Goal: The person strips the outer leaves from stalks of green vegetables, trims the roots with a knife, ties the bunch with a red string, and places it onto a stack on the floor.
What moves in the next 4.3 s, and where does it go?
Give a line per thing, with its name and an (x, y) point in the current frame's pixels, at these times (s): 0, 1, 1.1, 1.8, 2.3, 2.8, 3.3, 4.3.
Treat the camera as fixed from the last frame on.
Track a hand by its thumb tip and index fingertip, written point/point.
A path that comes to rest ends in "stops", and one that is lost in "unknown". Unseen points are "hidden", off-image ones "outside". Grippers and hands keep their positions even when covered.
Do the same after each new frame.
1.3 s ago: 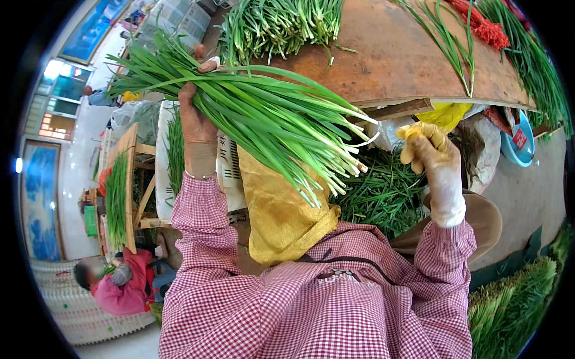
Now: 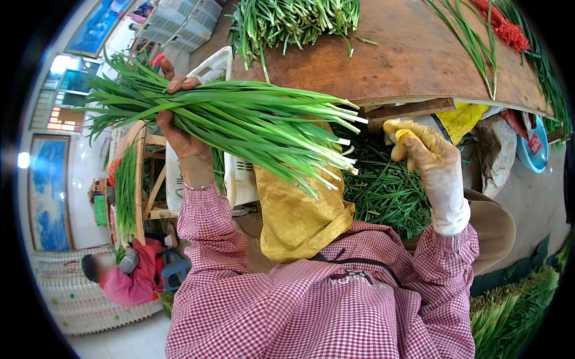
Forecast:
bunch of green garlic chives: (243, 117) (248, 129) (246, 127) (253, 133) (251, 117) (242, 121) (239, 124) (244, 96)
left hand: (169, 113)/(166, 67) (167, 128)/(170, 80) (168, 126)/(172, 73) (180, 132)/(182, 80) (188, 117)/(191, 77) (183, 125)/(179, 77) (176, 122)/(174, 80) (187, 87)/(190, 69)
right hand: (399, 142)/(394, 128) (333, 161)/(322, 142) (332, 154)/(324, 138) (336, 174)/(324, 150) (374, 120)/(373, 143) (376, 140)/(363, 133) (358, 137)/(353, 126) (383, 110)/(375, 123)

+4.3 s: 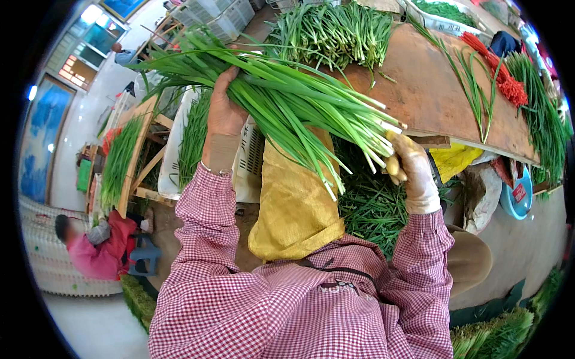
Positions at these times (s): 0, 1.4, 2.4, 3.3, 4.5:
bunch of green garlic chives: (279, 94) (287, 86) (303, 48) (476, 102) (341, 105)
left hand: (233, 69)/(238, 55) (230, 56)/(241, 53) (306, 45)/(315, 39) (502, 128)/(484, 99) (337, 52)/(344, 50)
right hand: (393, 135)/(383, 146) (453, 130)/(442, 113) (429, 153)/(452, 107) (450, 114)/(457, 89) (396, 186)/(410, 142)

